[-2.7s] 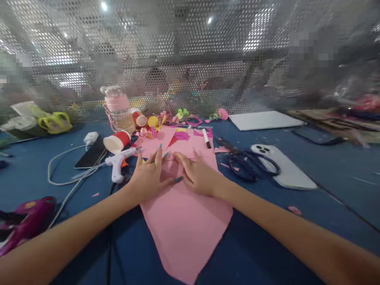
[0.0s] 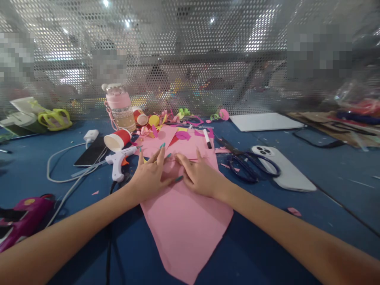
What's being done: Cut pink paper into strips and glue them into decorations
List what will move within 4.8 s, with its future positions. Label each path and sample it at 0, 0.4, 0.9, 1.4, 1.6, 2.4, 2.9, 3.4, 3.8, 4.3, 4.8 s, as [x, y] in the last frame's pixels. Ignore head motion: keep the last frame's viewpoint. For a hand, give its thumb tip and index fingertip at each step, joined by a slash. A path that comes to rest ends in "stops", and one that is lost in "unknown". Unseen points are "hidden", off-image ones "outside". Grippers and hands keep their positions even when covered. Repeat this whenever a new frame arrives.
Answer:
left hand: [177, 176]/[170, 150] [178, 176]/[171, 153] [173, 175]/[173, 149] [177, 176]/[179, 156] [178, 176]/[175, 145] [180, 175]/[169, 142] [178, 175]/[174, 153] [180, 176]/[172, 144] [178, 175]/[171, 143] [173, 171]/[169, 143] [175, 175]/[176, 145]
right hand: [185, 174]/[172, 155] [184, 175]/[172, 155] [185, 172]/[177, 156] [185, 170]/[179, 156] [197, 162]/[193, 145] [196, 168]/[186, 150] [195, 169]/[184, 150] stops

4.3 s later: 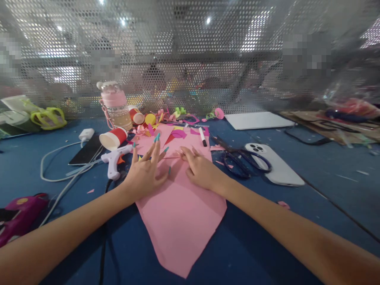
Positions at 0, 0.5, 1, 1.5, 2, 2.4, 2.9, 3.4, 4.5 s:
left hand: [168, 169]/[164, 141] [170, 173]/[172, 143] [171, 173]/[171, 150] [169, 174]/[172, 152] [169, 174]/[170, 151] [168, 171]/[165, 151] [167, 172]/[167, 151] [169, 172]/[169, 153] [169, 171]/[167, 149]
right hand: [190, 168]/[177, 148] [189, 168]/[178, 148] [189, 168]/[178, 148] [189, 168]/[178, 149] [189, 169]/[176, 146] [190, 168]/[180, 143] stops

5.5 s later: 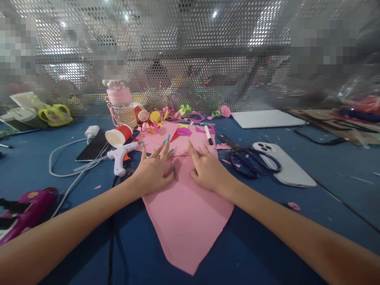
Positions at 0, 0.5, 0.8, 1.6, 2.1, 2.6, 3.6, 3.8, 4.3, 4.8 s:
large pink paper sheet: [186, 204] [186, 203] [185, 204] [184, 201] [184, 201] [177, 185] [163, 129] [161, 132] [154, 127] [151, 125]
left hand: [173, 169]/[173, 142] [173, 169]/[175, 144] [173, 170]/[174, 145] [172, 172]/[159, 136] [165, 152]/[158, 161] [155, 134]/[154, 139] [166, 146]/[160, 140] [169, 151]/[161, 135] [169, 154]/[162, 140] [166, 150]/[160, 141]
right hand: [194, 168]/[189, 141] [193, 168]/[188, 141] [193, 168]/[187, 140] [201, 152]/[199, 134] [212, 137]/[218, 136] [200, 144]/[197, 148] [207, 132]/[203, 136] [200, 141]/[197, 142] [235, 155]/[246, 139] [238, 153]/[241, 154]

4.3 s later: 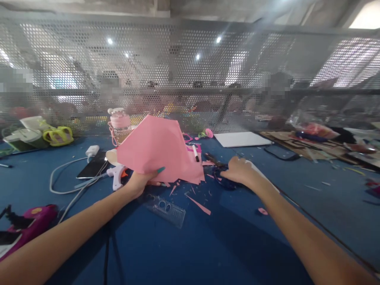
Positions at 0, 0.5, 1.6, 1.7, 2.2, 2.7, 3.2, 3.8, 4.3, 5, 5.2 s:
large pink paper sheet: [151, 148] [149, 146] [130, 128] [132, 130] [126, 128] [130, 127] [139, 129] [140, 131] [142, 133] [146, 137] [147, 137]
blue-handled scissors: [223, 172] [224, 168] [201, 164] [201, 160] [201, 160] [206, 164] [208, 164] [207, 164] stops
left hand: [163, 170]/[158, 158] [161, 167]/[156, 159] [148, 151]/[143, 145] [148, 152]/[144, 146] [144, 147]/[139, 140] [148, 148]/[141, 139] [155, 153]/[149, 146] [155, 153]/[148, 144] [158, 154]/[150, 146] [160, 156]/[150, 147] [160, 159]/[154, 153]
right hand: [218, 171]/[227, 157] [221, 169]/[222, 170] [209, 164]/[198, 157] [212, 161]/[199, 156] [194, 164]/[218, 154] [193, 160]/[198, 171] [192, 160]/[202, 175] [191, 159]/[201, 175] [191, 157]/[202, 175] [190, 159]/[204, 175] [190, 160]/[201, 177]

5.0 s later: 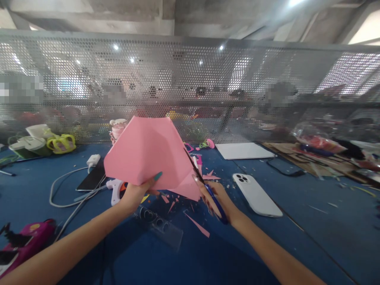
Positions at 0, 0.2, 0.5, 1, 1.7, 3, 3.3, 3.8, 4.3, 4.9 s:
large pink paper sheet: [148, 153] [149, 153] [150, 154] [157, 155] [147, 148] [152, 153] [153, 156] [158, 161] stops
left hand: [161, 175]/[151, 162] [161, 177]/[155, 168] [161, 178]/[156, 171] [157, 176]/[152, 173] [150, 166]/[145, 161] [156, 171]/[151, 165] [160, 177]/[157, 169] [167, 181]/[164, 172] [167, 182]/[164, 179] [168, 183]/[163, 181]
right hand: [191, 179]/[205, 196] [191, 180]/[202, 198] [191, 180]/[204, 197] [192, 180]/[200, 199] [201, 180]/[204, 205] unknown

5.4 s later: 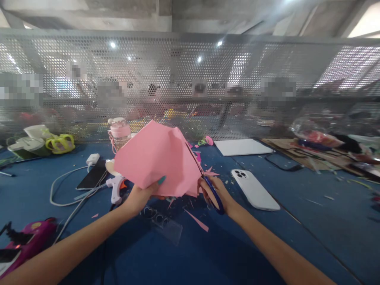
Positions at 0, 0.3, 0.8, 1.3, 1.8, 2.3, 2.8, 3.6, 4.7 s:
large pink paper sheet: [158, 160] [157, 159] [156, 159] [157, 160] [165, 163] [161, 162] [137, 146] [155, 156] [160, 161]
blue-handled scissors: [205, 179] [206, 179] [205, 179] [206, 182] [206, 179] [207, 180] [206, 187] [208, 178] [207, 176]
left hand: [166, 180]/[164, 176] [164, 180]/[162, 175] [163, 180]/[163, 177] [162, 182]/[161, 175] [164, 182]/[162, 177] [164, 183]/[162, 177] [146, 163]/[142, 157] [158, 175]/[153, 171] [162, 181]/[157, 175]
right hand: [195, 176]/[201, 189] [196, 175]/[200, 190] [194, 177]/[202, 191] [197, 176]/[202, 191] [198, 175]/[203, 190] [198, 175]/[205, 190] [194, 187]/[204, 201] [201, 171]/[203, 188] [203, 170]/[203, 188]

